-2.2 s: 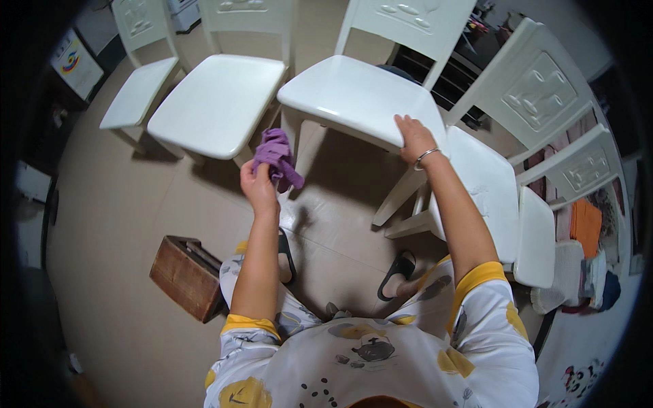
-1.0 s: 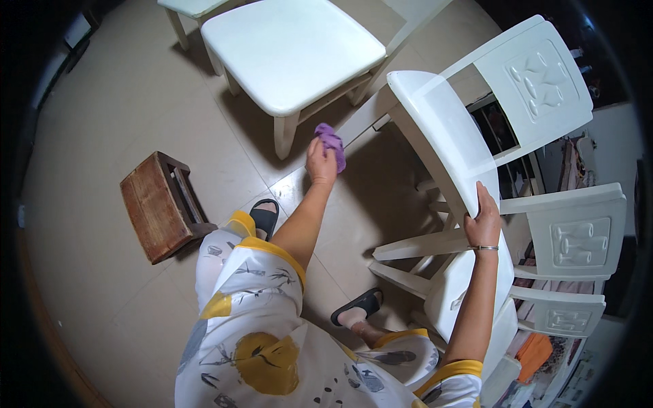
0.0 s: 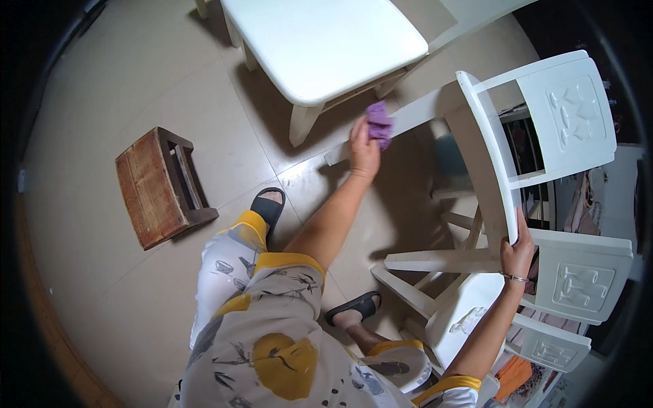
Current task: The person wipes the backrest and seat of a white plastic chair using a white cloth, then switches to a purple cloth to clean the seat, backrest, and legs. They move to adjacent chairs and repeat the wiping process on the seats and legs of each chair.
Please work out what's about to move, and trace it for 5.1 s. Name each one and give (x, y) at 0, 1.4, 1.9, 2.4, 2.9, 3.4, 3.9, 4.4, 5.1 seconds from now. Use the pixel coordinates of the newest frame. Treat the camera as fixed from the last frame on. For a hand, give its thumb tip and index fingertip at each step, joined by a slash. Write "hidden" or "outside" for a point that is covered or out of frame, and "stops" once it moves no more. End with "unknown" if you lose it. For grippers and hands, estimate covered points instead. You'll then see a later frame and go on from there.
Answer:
purple cloth: (379, 124) (374, 145) (364, 147) (366, 132) (336, 147) (390, 120) (426, 103) (432, 98) (394, 116)
white chair: (490, 153) (494, 157) (489, 155) (489, 154) (492, 150) (493, 149) (494, 146) (499, 148) (504, 148)
left hand: (369, 139)/(365, 120) (376, 161)/(366, 145) (369, 161)/(359, 148) (373, 147)/(367, 136) (351, 162)/(346, 150) (393, 130)/(387, 107) (424, 118)/(419, 82) (433, 110)/(428, 74) (394, 124)/(388, 92)
right hand: (509, 242)/(520, 210) (515, 238)/(522, 207) (509, 237)/(518, 208) (509, 240)/(518, 210) (514, 236)/(522, 205) (515, 235)/(524, 205) (511, 233)/(521, 205) (510, 231)/(520, 204) (520, 223)/(527, 198)

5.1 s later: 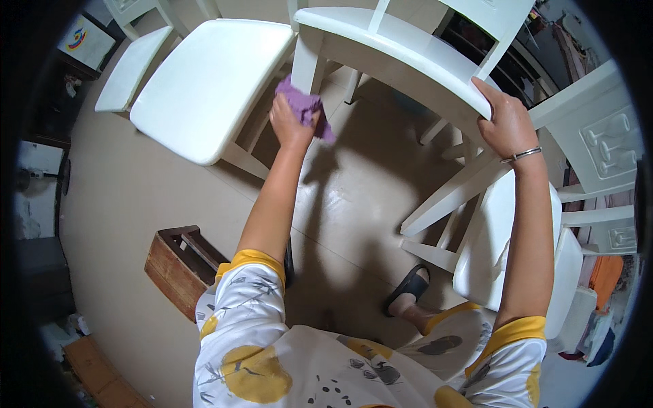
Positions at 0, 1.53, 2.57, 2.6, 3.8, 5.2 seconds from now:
purple cloth: (305, 107) (294, 83) (271, 110) (277, 96) (412, 91) (453, 137)
white chair: (403, 53) (428, 76) (418, 58) (416, 54) (426, 46) (418, 48)
left hand: (313, 113)/(283, 94) (308, 82)/(278, 65) (286, 113)/(280, 106) (292, 99)/(287, 92) (434, 97)/(419, 80) (452, 131)/(446, 123)
right hand: (489, 116)/(477, 82) (482, 125)/(473, 108) (486, 116)/(474, 84) (486, 118)/(474, 85) (501, 100)/(488, 86) (499, 102)/(485, 89)

